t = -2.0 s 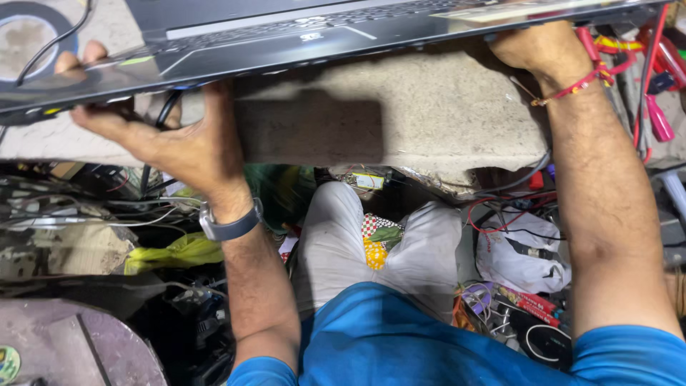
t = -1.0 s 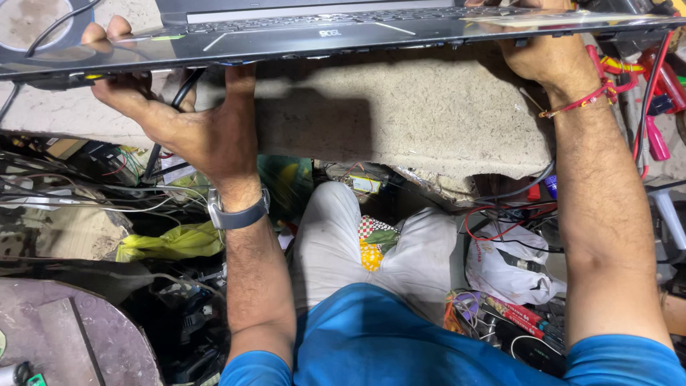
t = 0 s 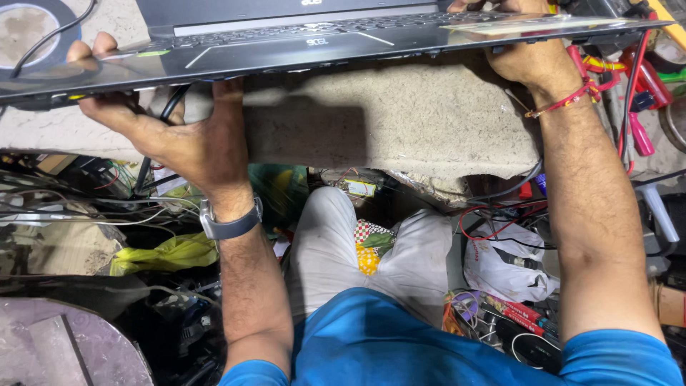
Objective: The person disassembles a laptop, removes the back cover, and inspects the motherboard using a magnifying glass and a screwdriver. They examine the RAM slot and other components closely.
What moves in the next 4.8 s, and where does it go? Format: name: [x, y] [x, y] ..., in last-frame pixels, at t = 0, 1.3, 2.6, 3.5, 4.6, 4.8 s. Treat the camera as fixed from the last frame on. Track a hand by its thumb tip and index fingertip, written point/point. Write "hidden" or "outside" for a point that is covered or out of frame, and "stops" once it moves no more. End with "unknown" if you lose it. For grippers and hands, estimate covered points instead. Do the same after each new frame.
Acer laptop: [316, 32] [313, 29] [303, 34] [297, 31] [300, 36] [299, 36]
left hand: [221, 66]/[91, 66] [225, 62]/[89, 78] [225, 64]/[86, 65] [226, 73]/[84, 74] [223, 73]/[105, 72] [216, 73]/[101, 77]
right hand: [477, 23]/[467, 19] [469, 20]/[472, 11] [464, 23]/[470, 14] [454, 27]/[470, 6] [451, 29]/[461, 13] [452, 26]/[462, 12]

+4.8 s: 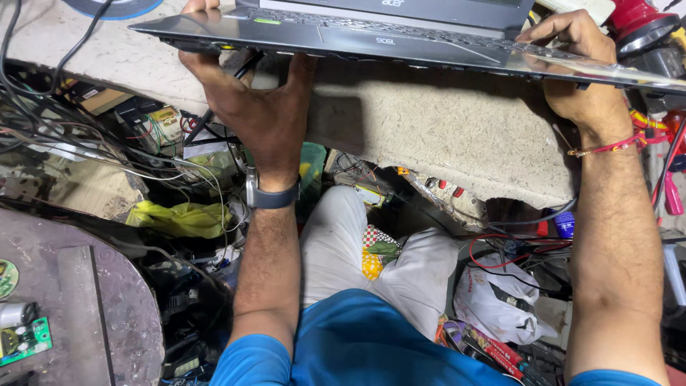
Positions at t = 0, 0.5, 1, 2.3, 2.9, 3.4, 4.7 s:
Acer laptop: [386, 29] [385, 29] [397, 28] [414, 26] [424, 14] [439, 17] [420, 56]
left hand: [304, 44]/[206, 23] [308, 46]/[214, 19] [319, 44]/[205, 12] [329, 37]/outside [317, 64]/outside [251, 20]/[240, 21] [240, 61]/[232, 53]
right hand: [526, 52]/[541, 41] [533, 50]/[548, 40] [534, 54]/[551, 43] [537, 55]/[554, 49] [553, 49]/[577, 38] [565, 78]/[578, 61] [545, 108]/[544, 84]

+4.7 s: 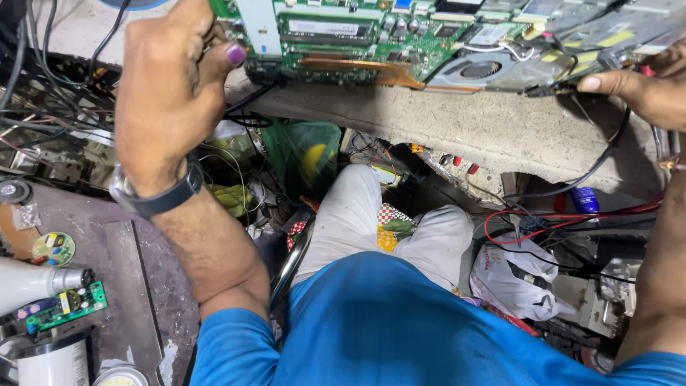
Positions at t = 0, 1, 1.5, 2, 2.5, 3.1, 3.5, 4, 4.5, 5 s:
Acer laptop: [429, 32] [453, 17] [450, 16] [447, 33] [435, 65] [417, 45] [415, 48] [432, 71] [415, 70] [430, 2]
left hand: [228, 49]/[218, 41] [249, 22]/[240, 15] [234, 28]/[240, 19] [240, 27]/[248, 9] unknown
right hand: [577, 85]/[578, 56] [633, 105]/[681, 66] [606, 83]/[633, 34] [602, 81]/[613, 43] [588, 91]/[574, 70] [621, 101]/[644, 83] [613, 106]/[633, 91] [604, 128]/[610, 122] [614, 111]/[628, 99] [286, 116]/[269, 65]

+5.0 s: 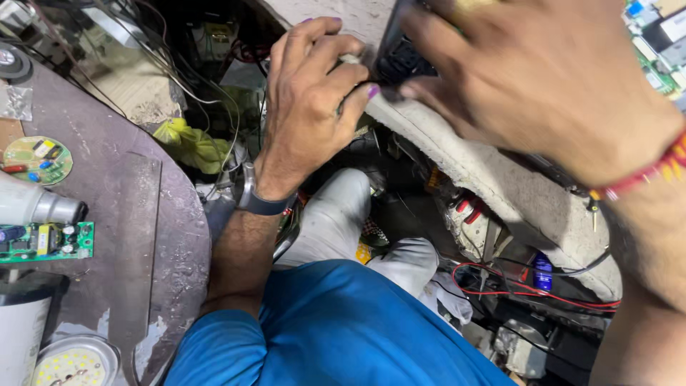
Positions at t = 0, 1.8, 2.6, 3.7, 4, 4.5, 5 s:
Acer laptop: [648, 48] outside [677, 103] [658, 91] stops
green RAM module: [619, 3] [619, 3] [619, 3] [619, 3] [622, 37] [650, 37] [662, 39]
right hand: [424, 93]/[444, 31] [450, 84]/[467, 70] [652, 145]/[670, 147] [622, 47]/[633, 64] [627, 47]/[636, 66] [652, 58]/[662, 60] [645, 66]/[653, 64]

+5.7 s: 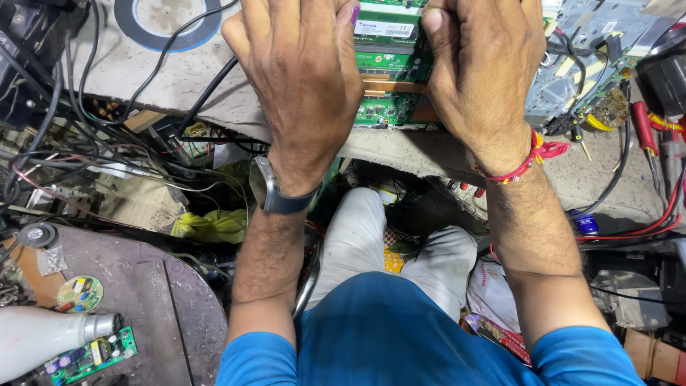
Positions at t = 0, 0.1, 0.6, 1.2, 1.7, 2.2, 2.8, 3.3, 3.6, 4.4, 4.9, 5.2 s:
green RAM module: [386, 28] [388, 27] [390, 38] [399, 58] [401, 64] [403, 62] [405, 60] [390, 50] [420, 63] [399, 62] [407, 66] [407, 64]
red-handled craft knife: [645, 135] [645, 135] [645, 135] [645, 135] [645, 135] [645, 135] [645, 135] [645, 135] [676, 146] [681, 151] outside [659, 110]
left hand: [351, 6]/outside [354, 3]/outside [356, 28]/[347, 14] [354, 69]/[360, 50] [369, 75]/[371, 64] [363, 77]/[373, 61] [378, 74]/[384, 63] [366, 63]/[374, 51] [380, 79]/[387, 62] [361, 78]/[370, 64] [369, 81]/[379, 67] [367, 81]/[381, 66]
right hand: [443, 23]/[439, 22] [445, 20]/[442, 20] [445, 36]/[449, 37] [430, 68]/[443, 66] [428, 74]/[445, 74] [439, 72]/[442, 74] [446, 100]/[478, 88] [618, 149]/[643, 150] [671, 140]/[668, 132] [681, 155]/[684, 145] [685, 167]/outside [620, 141]/[628, 130]

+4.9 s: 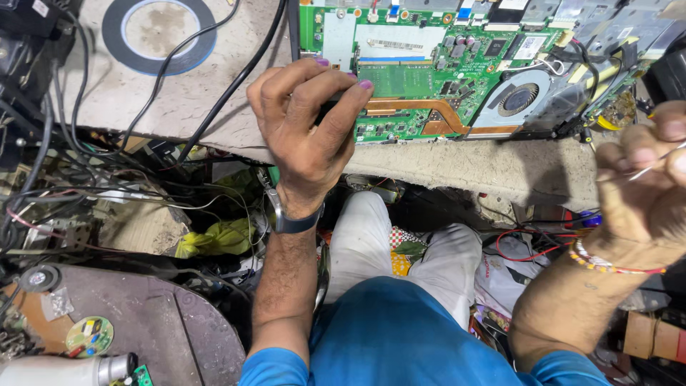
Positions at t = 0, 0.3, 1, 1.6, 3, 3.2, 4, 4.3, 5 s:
green RAM module: [396, 80] [396, 77] [396, 77] [379, 69] [389, 72] [390, 71] [390, 73] [389, 75] [400, 78]
red-handled craft knife: [670, 155] [643, 116] [569, 90] [491, 58] [523, 49] [518, 50] [504, 50] [503, 52] [576, 72]
left hand: [357, 97]/[368, 85] [356, 97]/[369, 84] [356, 92]/[370, 82] [351, 95]/[360, 77] [344, 88]/[363, 76] [348, 90]/[363, 75] [358, 88]/[367, 77] [361, 90]/[367, 77] [364, 94]/[374, 81]
right hand: [670, 166]/[673, 154] [607, 145]/[614, 133] [505, 91]/[532, 83] [418, 51]/[458, 34] [450, 45]/[488, 35] [447, 47]/[487, 36] [433, 47]/[471, 32] [434, 48]/[472, 35] [509, 61]/[548, 55]

